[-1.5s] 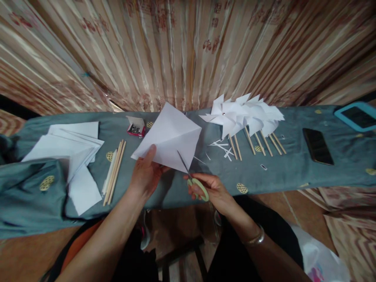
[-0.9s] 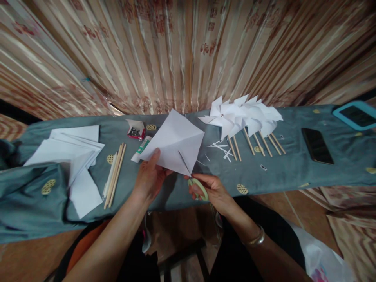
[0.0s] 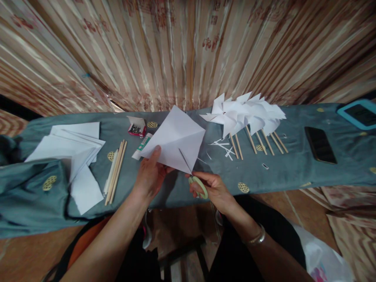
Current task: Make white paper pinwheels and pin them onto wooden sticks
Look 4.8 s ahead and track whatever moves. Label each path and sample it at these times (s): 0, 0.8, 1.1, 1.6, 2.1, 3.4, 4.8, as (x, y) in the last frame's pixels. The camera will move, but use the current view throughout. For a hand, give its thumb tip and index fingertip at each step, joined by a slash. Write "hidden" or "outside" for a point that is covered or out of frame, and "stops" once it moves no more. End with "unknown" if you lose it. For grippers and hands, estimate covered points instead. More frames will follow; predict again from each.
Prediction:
creased white paper square: (176, 140) (179, 142) (179, 142) (180, 142) (180, 142) (164, 138) (194, 154)
green-handled scissors: (192, 175) (193, 174) (193, 174) (193, 174) (193, 174) (199, 192) (219, 159)
left hand: (163, 146)/(163, 143) (167, 147)/(167, 146) (168, 148)/(168, 147) (168, 148)/(168, 147) (168, 147)/(168, 147) (151, 143)/(152, 139) (203, 168)/(199, 161)
right hand: (191, 184)/(186, 179) (192, 183)/(189, 174) (192, 183)/(190, 176) (191, 182)/(190, 180) (191, 182)/(190, 181) (208, 207)/(194, 198) (207, 162)/(213, 155)

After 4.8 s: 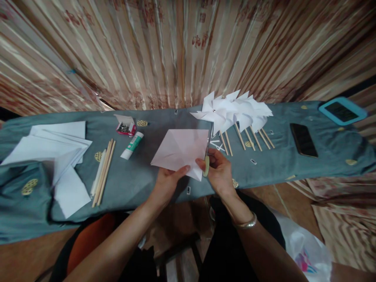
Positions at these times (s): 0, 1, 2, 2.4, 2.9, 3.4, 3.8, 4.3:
creased white paper square: (183, 152) (152, 133) (154, 134) (154, 133) (155, 133) (159, 136) stops
green-handled scissors: (207, 156) (179, 184) (179, 183) stops
left hand: (192, 165)/(188, 159) (164, 144)/(149, 130) (164, 145)/(156, 137) (164, 145)/(155, 137) (165, 146)/(157, 137) (168, 148)/(161, 143) (166, 149)/(162, 145) (165, 152)/(162, 149)
right hand: (195, 160)/(202, 153) (171, 200)/(172, 190) (172, 199)/(172, 190) stops

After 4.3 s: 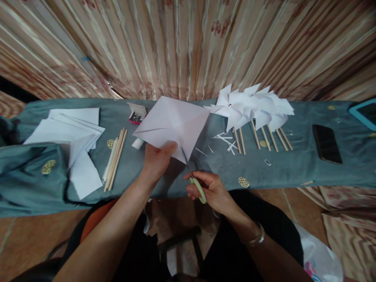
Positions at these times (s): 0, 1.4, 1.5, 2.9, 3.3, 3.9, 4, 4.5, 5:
creased white paper square: (173, 127) (178, 132) (178, 132) (181, 134) (183, 136) stops
left hand: (178, 143)/(174, 140) (182, 147)/(178, 142) (182, 148)/(178, 142) (185, 150)/(179, 142) (186, 151)/(181, 144) (186, 151)/(181, 144) (186, 151)/(181, 144) (187, 152)/(181, 144) (188, 153)/(183, 147)
right hand: (183, 190)/(184, 181) (185, 187)/(185, 178) (184, 187)/(185, 178) (185, 186)/(186, 177) (185, 184)/(187, 175) (185, 182)/(188, 166) stops

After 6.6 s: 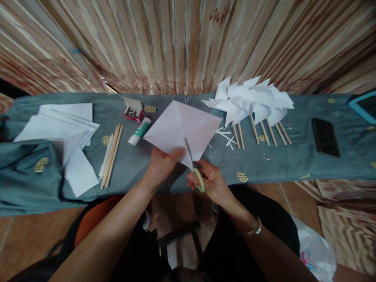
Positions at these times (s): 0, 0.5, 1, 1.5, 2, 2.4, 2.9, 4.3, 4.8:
creased white paper square: (183, 132) (183, 133) (182, 134) (163, 122) (180, 144) (192, 158) (194, 140) (160, 122) (162, 125)
green-handled scissors: (193, 165) (193, 165) (194, 165) (198, 174) (247, 140) (228, 143) (230, 143) (195, 171) (192, 172)
left hand: (185, 149)/(181, 144) (186, 150)/(182, 144) (186, 149)/(181, 143) (168, 138)/(162, 129) (178, 158)/(172, 146) (187, 172)/(185, 159) (171, 144)/(180, 145) (148, 126)/(150, 122) (151, 128)/(151, 123)
right hand: (184, 176)/(188, 166) (184, 176)/(188, 166) (184, 176)/(187, 166) (192, 188)/(190, 178) (229, 148)/(231, 140) (215, 154)/(218, 147) (214, 151)/(218, 145) (188, 182)/(187, 178) (185, 185)/(184, 181)

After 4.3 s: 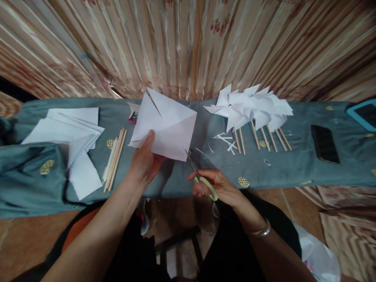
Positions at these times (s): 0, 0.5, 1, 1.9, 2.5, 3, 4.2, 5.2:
creased white paper square: (164, 127) (166, 130) (167, 130) (167, 130) (166, 130) (166, 130) (175, 136) (176, 136)
left hand: (153, 131)/(155, 128) (156, 133)/(156, 128) (157, 133)/(157, 129) (156, 133)/(155, 127) (155, 134)/(157, 131) (155, 134)/(157, 131) (165, 139)/(165, 136) (164, 139)/(164, 135)

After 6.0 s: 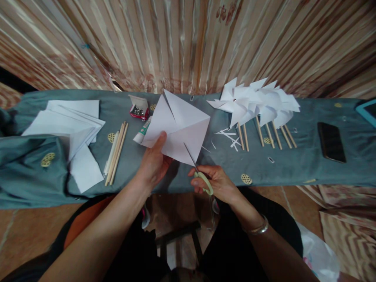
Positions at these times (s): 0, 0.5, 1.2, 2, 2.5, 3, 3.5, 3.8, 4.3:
left hand: (166, 133)/(167, 129) (166, 133)/(168, 130) (172, 136)/(171, 129) (172, 136)/(172, 130) (172, 136)/(173, 130) (173, 137)/(173, 131) (173, 136)/(172, 130) (173, 137)/(174, 131) (174, 137)/(175, 133)

